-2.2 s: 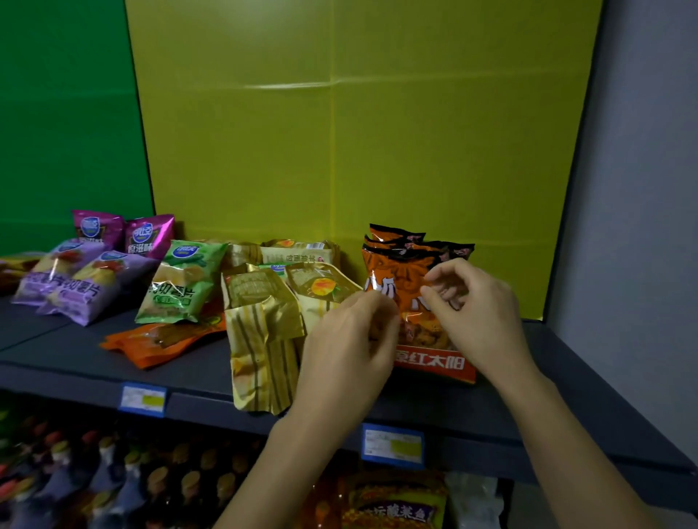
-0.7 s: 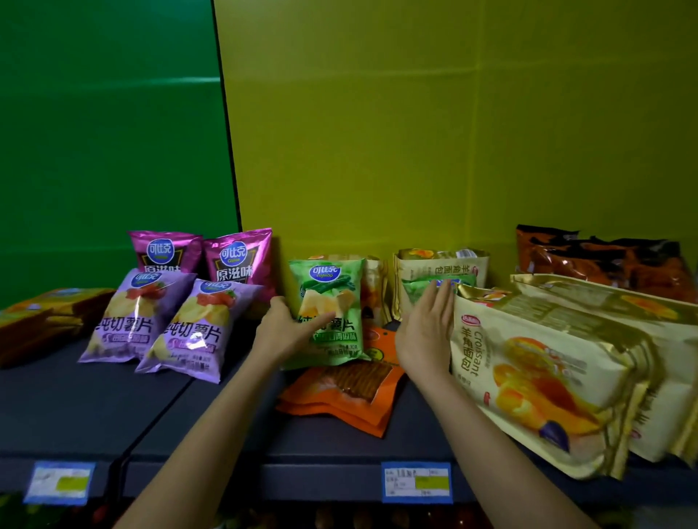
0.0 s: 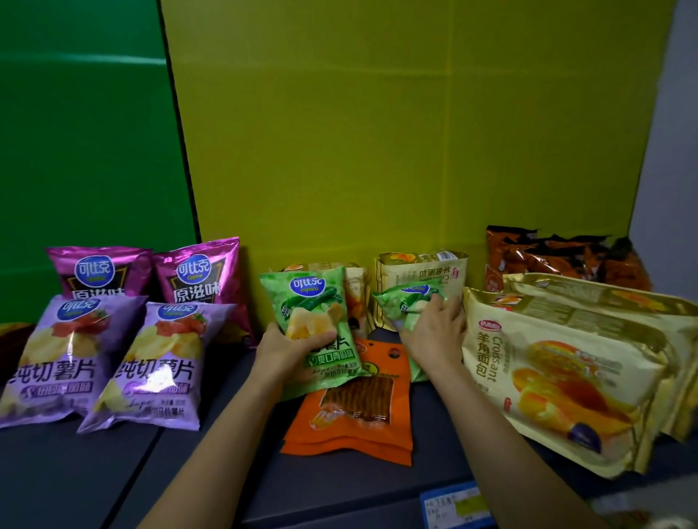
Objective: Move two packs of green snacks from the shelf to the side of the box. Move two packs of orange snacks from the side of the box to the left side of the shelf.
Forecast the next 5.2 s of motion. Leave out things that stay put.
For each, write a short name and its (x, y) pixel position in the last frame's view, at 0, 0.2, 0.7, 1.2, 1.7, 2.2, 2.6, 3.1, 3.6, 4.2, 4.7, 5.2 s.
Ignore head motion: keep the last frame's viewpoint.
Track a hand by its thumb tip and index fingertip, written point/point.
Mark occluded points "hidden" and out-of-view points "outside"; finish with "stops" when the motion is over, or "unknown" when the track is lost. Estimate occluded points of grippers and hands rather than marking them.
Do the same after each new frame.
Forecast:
green chip bag: (313, 329) (313, 328) (190, 328) (1, 333) outside outside outside outside stops
green chip bag: (412, 319) (412, 319) (316, 307) (257, 287) (125, 409) (107, 410) (93, 409) stops
orange spicy strip packet: (358, 397) (358, 397) (358, 397) (358, 397) (358, 397) (358, 397) (358, 397) (358, 397) (358, 397) (369, 377) (364, 329) (83, 359)
orange spicy strip packet: (349, 448) (349, 448) (349, 448) (349, 448) (349, 448) (349, 448) (349, 448) (349, 448) (349, 448) (345, 435) (243, 361) outside
left hand: (336, 332)/(300, 325) (339, 336)/(303, 323) (224, 347)/(185, 322) (33, 360)/outside outside outside outside outside (215, 393)/(219, 393) (319, 399)/(310, 399) (189, 365)/(192, 364) outside
right hand: (399, 322)/(436, 293) (402, 326)/(437, 290) (312, 328)/(342, 272) (232, 295)/(287, 243) (69, 404)/(172, 352) (41, 448)/(158, 385) (22, 442)/(154, 376) (36, 417)/(154, 354) (342, 379)/(406, 365) (400, 363)/(410, 367) (402, 314)/(410, 322) (123, 332)/(147, 338)

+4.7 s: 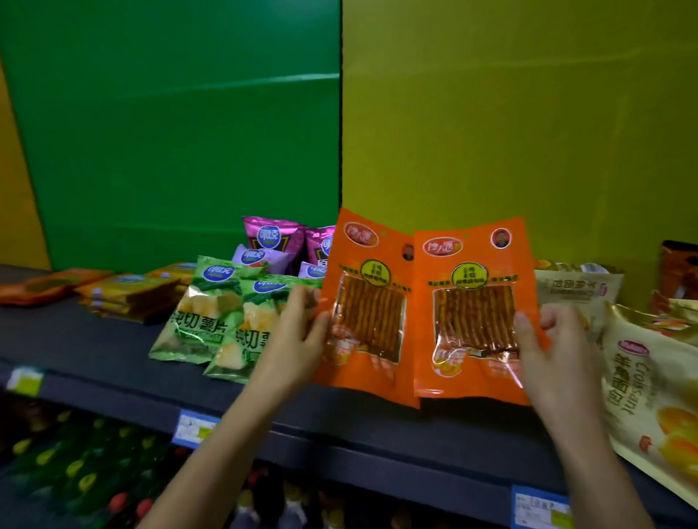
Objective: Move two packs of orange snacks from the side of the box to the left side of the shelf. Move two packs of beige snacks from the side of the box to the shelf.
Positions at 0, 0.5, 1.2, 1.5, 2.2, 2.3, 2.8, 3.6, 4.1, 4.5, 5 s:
orange spicy strip packet: (476, 316) (227, 287) outside (5, 259) (79, 259) (85, 270) (70, 284) (92, 285) (92, 285) hidden hidden
orange spicy strip packet: (369, 312) (11, 309) outside outside (40, 284) (36, 284) (51, 297) (78, 299) (78, 299) hidden hidden
left hand: (328, 309)/(332, 307) outside outside outside (3, 277)/(11, 277) (6, 279)/(11, 278) (19, 268)/(21, 280) outside outside outside outside
right hand: (519, 309)/(527, 319) (295, 272)/(308, 279) (28, 265)/(44, 266) (31, 247)/(52, 244) (82, 260)/(99, 257) (83, 270)/(102, 268) (62, 277)/(87, 279) outside/(26, 258) outside unknown

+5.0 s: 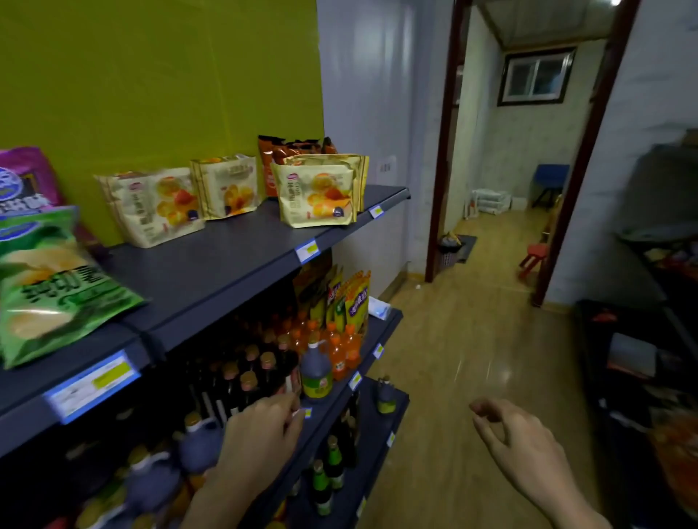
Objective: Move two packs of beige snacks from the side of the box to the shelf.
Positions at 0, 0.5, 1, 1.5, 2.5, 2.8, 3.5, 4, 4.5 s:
beige croissant pack: (316, 195) (316, 195) (316, 195) (320, 196) (209, 184) (194, 200) (185, 211) (189, 210) (191, 208)
beige croissant pack: (344, 175) (344, 175) (344, 175) (344, 173) (278, 180) (266, 189) (259, 189) (257, 185) (252, 186)
left hand: (307, 400)/(299, 410) (345, 249)/(339, 254) (315, 189)/(291, 187) (319, 196)/(298, 186) (200, 186)/(182, 174) (185, 205)/(168, 194) (190, 211)/(133, 203) (197, 205)/(111, 192) (204, 207)/(137, 198)
right hand: (467, 413)/(462, 406) (427, 253)/(423, 251) (375, 194)/(376, 180) (343, 192)/(346, 171) (287, 177)/(284, 166) (279, 184)/(274, 173) (278, 186)/(267, 173) (269, 179)/(258, 170) (264, 185)/(255, 177)

